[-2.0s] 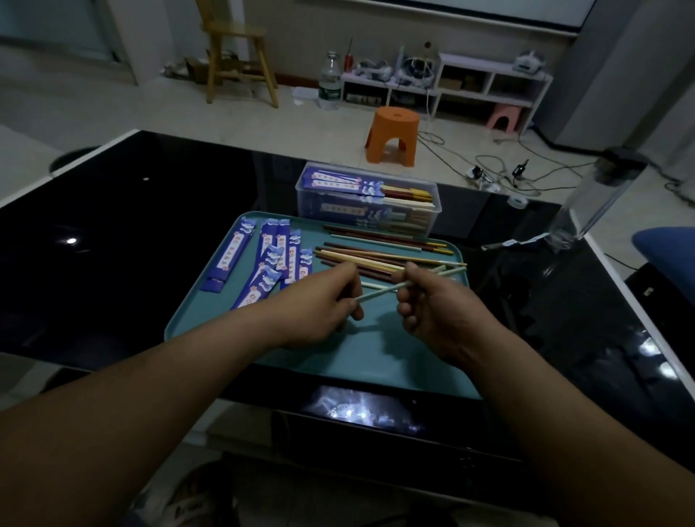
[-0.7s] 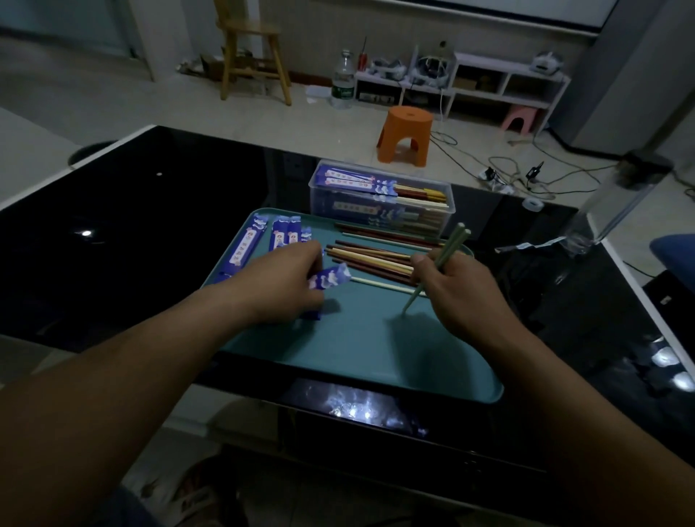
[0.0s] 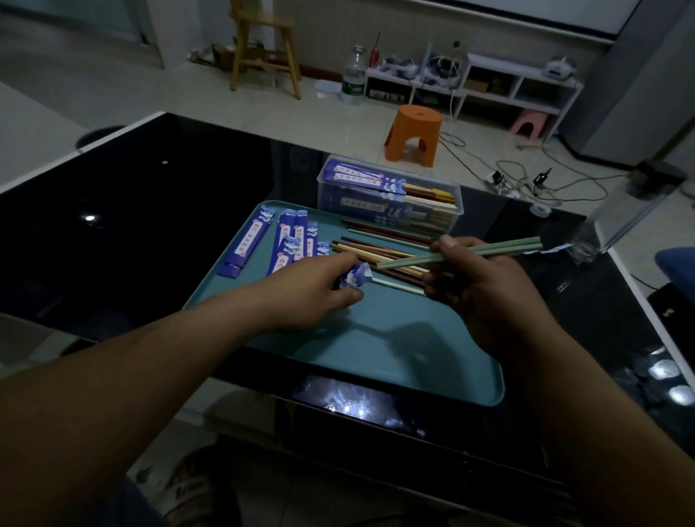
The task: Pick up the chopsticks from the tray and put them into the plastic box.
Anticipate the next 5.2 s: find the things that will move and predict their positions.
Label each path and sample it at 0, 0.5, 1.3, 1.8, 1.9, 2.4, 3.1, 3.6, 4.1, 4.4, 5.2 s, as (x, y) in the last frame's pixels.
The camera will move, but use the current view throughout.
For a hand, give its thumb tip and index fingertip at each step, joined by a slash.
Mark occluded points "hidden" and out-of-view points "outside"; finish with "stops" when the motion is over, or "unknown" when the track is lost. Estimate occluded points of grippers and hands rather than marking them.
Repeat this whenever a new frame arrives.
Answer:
pair of green chopsticks: (458, 254) (438, 264) (402, 277) (386, 287) (391, 281) (430, 266) (427, 274) (417, 264) (427, 264) (438, 209) (421, 184)
purple paper chopstick sleeve: (347, 279) (355, 284) (354, 283) (355, 290) (353, 280) (370, 259) (371, 265) (364, 260) (384, 259) (398, 204) (378, 172)
left hand: (364, 291)/(362, 281) (372, 300)/(366, 287) (369, 288)/(355, 300) (369, 296)/(355, 305) (374, 284)/(362, 289) (340, 235)/(335, 255) (348, 243)/(335, 260) (342, 237)/(332, 255) (327, 215)/(322, 209) (309, 196)/(306, 194) (312, 195)/(309, 192)
right hand: (441, 241)/(433, 251) (414, 255)/(409, 261) (440, 240)/(426, 247) (403, 264)/(400, 279) (409, 261)/(406, 276) (435, 255)/(429, 259) (431, 253)/(413, 268) (428, 258)/(418, 270) (430, 261)/(423, 261) (440, 207)/(432, 208) (464, 177)/(476, 180)

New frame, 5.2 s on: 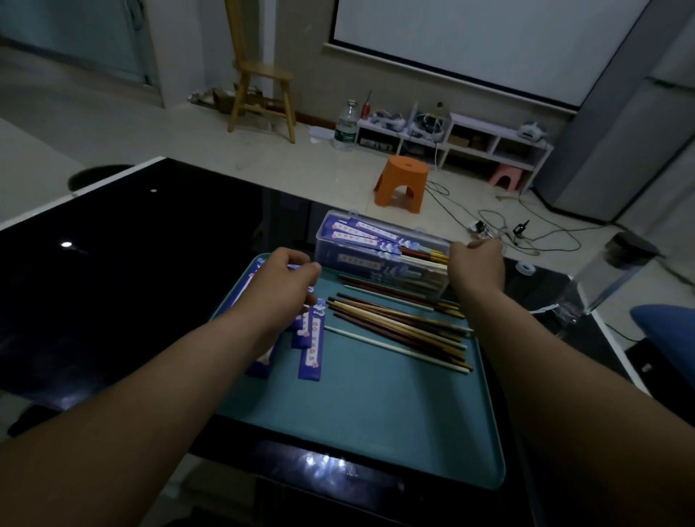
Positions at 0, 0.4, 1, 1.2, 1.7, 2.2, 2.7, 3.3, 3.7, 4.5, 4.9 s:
pair of red-brown gold-ended chopsticks: hidden hidden hidden hidden (384, 327) (391, 328) (385, 335) (396, 327) (371, 347) (387, 357) (422, 334)
single pale chopstick: (397, 349) (397, 349) (397, 349) (397, 349) (397, 349) (397, 349) (393, 359) (411, 381) stops
left hand: (314, 260)/(311, 254) (329, 272)/(327, 269) (328, 318)/(326, 302) (316, 319)/(314, 301) (326, 326)/(319, 304) (343, 330)/(341, 304) (347, 334)/(345, 309) (353, 322)/(345, 317) (342, 304)/(349, 315) (331, 308)/(318, 332) (350, 320)/(337, 349)
right hand: (460, 243)/(470, 247) (453, 288)/(452, 291) (400, 343)/(402, 342) (409, 342)/(409, 336) (417, 353)/(413, 348) (423, 341)/(425, 344) (410, 352)/(421, 359) (411, 344)/(416, 355) (380, 356)/(377, 365) (407, 363)/(404, 371) (445, 305)/(430, 324)

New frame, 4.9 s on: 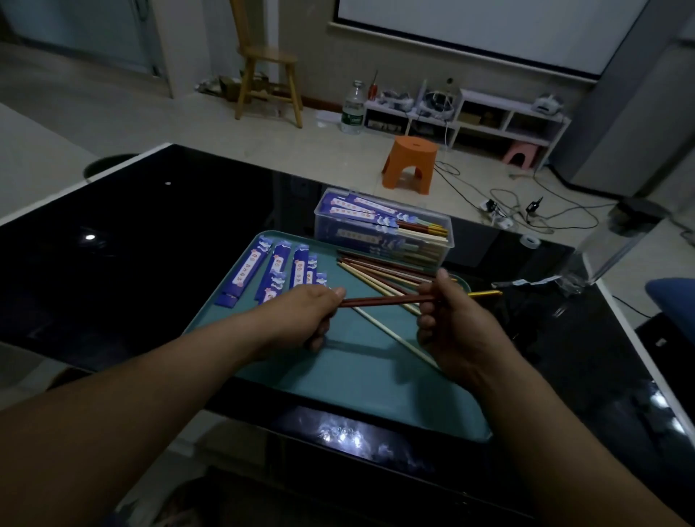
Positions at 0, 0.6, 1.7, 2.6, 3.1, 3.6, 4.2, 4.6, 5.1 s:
pair of red-brown gold-ended chopsticks: (413, 299) (448, 285) (442, 286) (425, 293) (442, 289) (443, 297) (449, 294) (478, 272) (461, 272)
purple paper chopstick sleeve: (320, 280) (318, 297) (351, 298) (350, 317) (350, 302) (332, 310) (330, 318) (325, 332) (326, 347)
left hand: (343, 287)/(331, 314) (353, 308)/(324, 306) (338, 307)/(334, 310) (360, 334)/(345, 316) (379, 311)/(362, 323) (366, 306)/(370, 314) (359, 264)/(368, 307) (362, 282)/(357, 333) (372, 298)/(357, 351)
right hand: (436, 271)/(420, 289) (423, 266)/(414, 301) (419, 276)/(400, 309) (401, 281)/(387, 312) (425, 263)/(406, 299) (438, 267)/(419, 295) (434, 267)/(417, 295) (473, 242)/(449, 273) (446, 242)/(426, 281)

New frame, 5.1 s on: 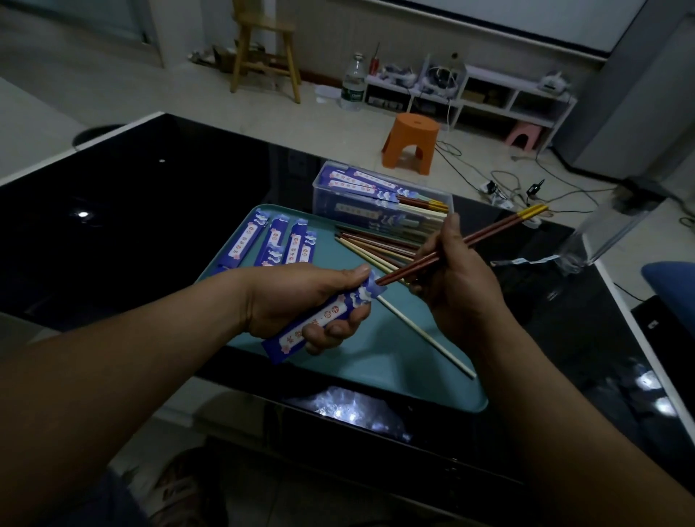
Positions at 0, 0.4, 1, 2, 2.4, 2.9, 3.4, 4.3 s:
pair of red-brown gold-ended chopsticks: (463, 243) (446, 250) (400, 282) (401, 278) (397, 277) (405, 263) (401, 261) (414, 186)
purple paper chopstick sleeve: (324, 317) (321, 320) (293, 317) (340, 279) (336, 279) (345, 255) (339, 250) (367, 179)
left hand: (371, 269)/(355, 321) (365, 295)/(367, 311) (340, 303)/(337, 317) (345, 292)/(346, 274) (342, 290)/(345, 272) (330, 232)/(318, 244) (322, 232)/(311, 243) (298, 199)/(307, 212)
right hand: (448, 212)/(426, 253) (422, 227)/(397, 262) (468, 245)/(450, 257) (426, 265)/(425, 265) (425, 260)/(418, 265) (437, 257)/(429, 260) (440, 253)/(433, 263) (455, 188)/(449, 191)

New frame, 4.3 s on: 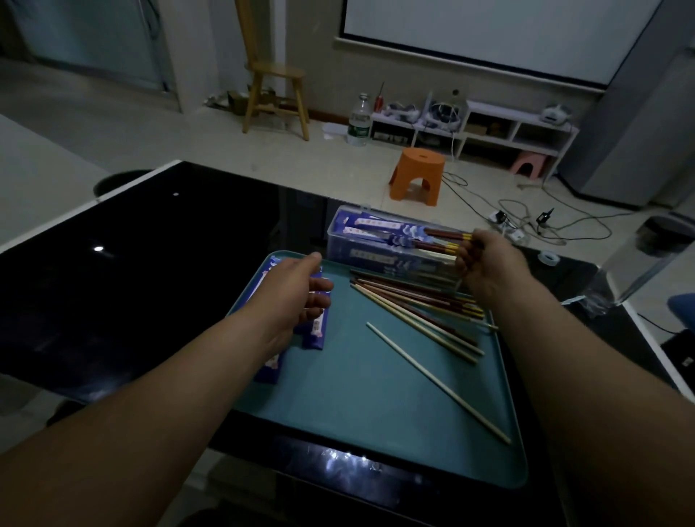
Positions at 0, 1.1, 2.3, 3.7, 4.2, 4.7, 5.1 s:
pair of light bamboo chopsticks: (416, 323) (416, 323) (416, 323) (414, 328) (427, 340) (456, 290) (439, 293)
single pale chopstick: (438, 382) (438, 382) (438, 382) (425, 377) (414, 357) stops
left hand: (315, 252)/(324, 264) (310, 254)/(316, 262) (352, 331)/(357, 305) (377, 360)/(375, 350) (372, 330)/(361, 327) (382, 330)/(391, 335) (320, 311)/(315, 299)
right hand: (472, 234)/(467, 238) (449, 271)/(439, 267) (458, 332)/(452, 339) (451, 347)/(459, 354) (460, 343)/(458, 351) (448, 280)/(442, 302) (414, 300)/(419, 324)

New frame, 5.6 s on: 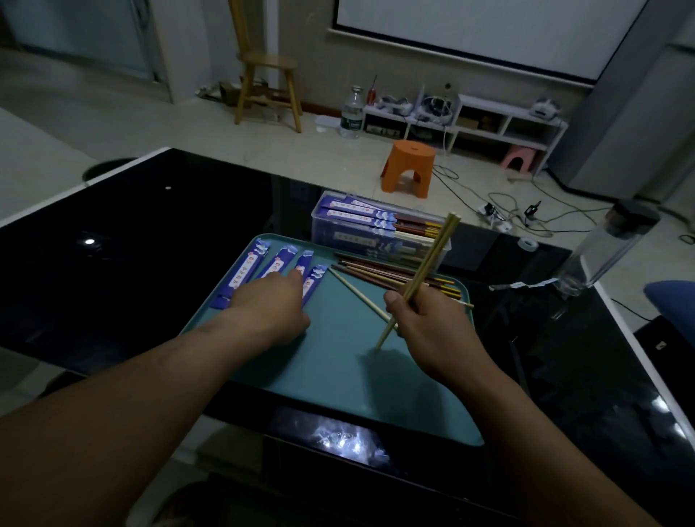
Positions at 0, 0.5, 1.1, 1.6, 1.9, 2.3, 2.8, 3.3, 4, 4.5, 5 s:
pair of light bamboo chopsticks: (418, 279) (420, 280) (419, 278) (426, 276) (428, 273) (427, 275) (445, 272) (495, 268) (454, 275) (419, 291) (400, 299)
purple paper chopstick sleeve: (309, 286) (308, 290) (310, 299) (330, 328) (337, 303) (347, 312) (355, 305) (353, 305) (342, 333) (327, 342) (322, 343)
left hand: (302, 308)/(292, 283) (297, 302)/(295, 295) (306, 316)/(291, 304) (320, 335)/(316, 317) (328, 310)/(328, 299) (352, 318)/(336, 313) (362, 316)/(359, 301) (377, 307)/(351, 301) (388, 309)/(373, 315) (371, 314)/(364, 320) (368, 314)/(361, 322)
right hand: (390, 288)/(396, 316) (389, 290)/(398, 321) (388, 292)/(395, 319) (392, 292)/(397, 320) (393, 295)/(396, 322) (387, 299)/(389, 320) (399, 295)/(398, 315) (443, 261)/(431, 267) (397, 282)/(385, 295) (432, 270)/(418, 286) (440, 274)/(422, 273)

